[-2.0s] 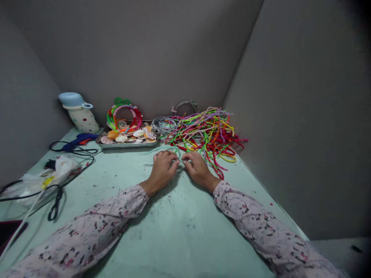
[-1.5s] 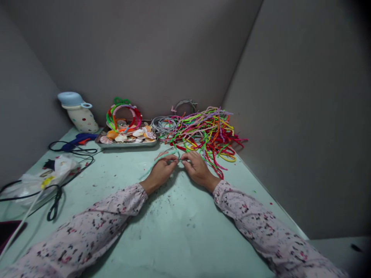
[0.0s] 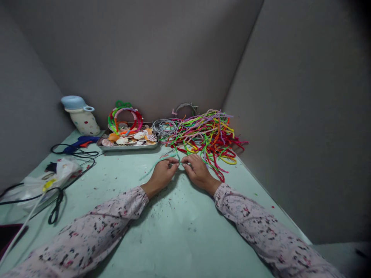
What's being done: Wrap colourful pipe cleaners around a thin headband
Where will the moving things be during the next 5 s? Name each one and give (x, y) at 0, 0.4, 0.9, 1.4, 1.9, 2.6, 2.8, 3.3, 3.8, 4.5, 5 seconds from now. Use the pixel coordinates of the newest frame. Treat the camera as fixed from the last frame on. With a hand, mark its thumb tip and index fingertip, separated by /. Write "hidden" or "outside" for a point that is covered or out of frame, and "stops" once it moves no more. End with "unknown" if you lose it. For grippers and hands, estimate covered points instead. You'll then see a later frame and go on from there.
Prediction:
mint green pipe cleaner: (164, 158) (164, 159) (164, 159) (162, 165) (162, 170) (162, 178) (162, 178) (163, 180) (162, 179) (163, 181) (162, 183)

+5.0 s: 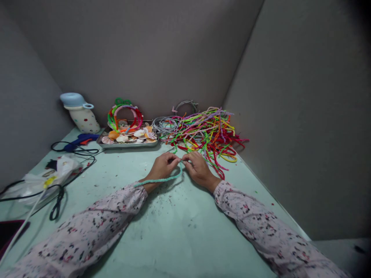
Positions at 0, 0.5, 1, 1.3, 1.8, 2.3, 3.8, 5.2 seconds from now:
mint green pipe cleaner: (162, 180) (163, 178) (164, 182) (165, 184) (166, 184) (179, 165) (158, 151) (181, 160)

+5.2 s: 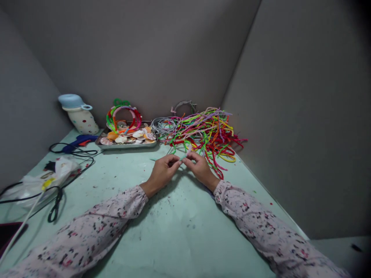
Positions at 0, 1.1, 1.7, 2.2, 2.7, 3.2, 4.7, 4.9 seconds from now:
mint green pipe cleaner: (180, 161) (180, 162) (181, 163) (181, 161) (179, 156) (179, 155) stops
thin headband: (183, 158) (185, 158) (186, 157) (185, 157) (184, 153) (183, 152) (184, 148) (184, 148)
left hand: (181, 162)/(182, 162) (180, 165)/(180, 167) (179, 165)/(178, 167) (179, 163)/(179, 163) (178, 160)/(176, 163) stops
right hand: (183, 160)/(185, 162) (184, 160)/(184, 162) (184, 159)/(184, 164) (184, 157)/(184, 163) (186, 156)/(183, 159) (184, 159)/(185, 158) (187, 156)/(187, 147) (184, 159)/(185, 145)

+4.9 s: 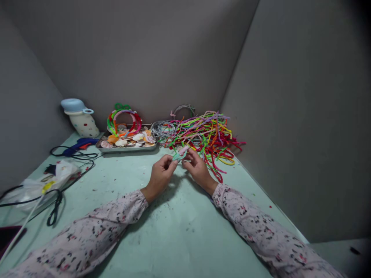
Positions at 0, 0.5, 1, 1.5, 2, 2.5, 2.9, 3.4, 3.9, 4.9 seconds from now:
thin headband: (183, 152) (184, 152) (184, 155) (179, 158) (174, 153) stops
right hand: (183, 162)/(184, 149) (194, 155)/(193, 154) (188, 158)/(186, 161) (191, 154)/(189, 157) (187, 157)/(185, 160) (185, 159)/(184, 161) stops

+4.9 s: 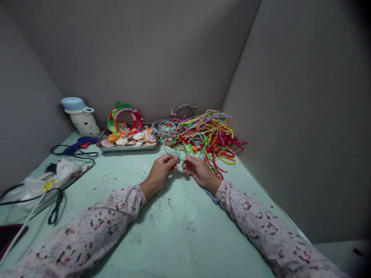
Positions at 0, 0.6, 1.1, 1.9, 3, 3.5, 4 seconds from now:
mint green pipe cleaner: (179, 154) (184, 153) (179, 152) (171, 141) (162, 154) (169, 145) (166, 151)
thin headband: (173, 153) (174, 154) (174, 155) (173, 154) (176, 157) (177, 156) (178, 158)

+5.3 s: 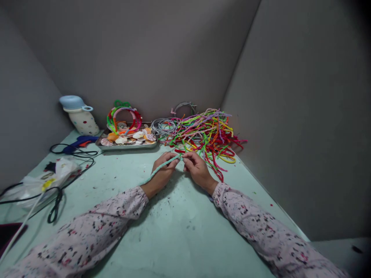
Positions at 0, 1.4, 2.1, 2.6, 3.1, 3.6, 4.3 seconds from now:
mint green pipe cleaner: (163, 164) (163, 170) (163, 172) (163, 177) (163, 182) (164, 183) (179, 171)
left hand: (179, 160)/(181, 159) (177, 158)/(179, 157) (181, 158)/(178, 166) (183, 161)/(179, 167) stops

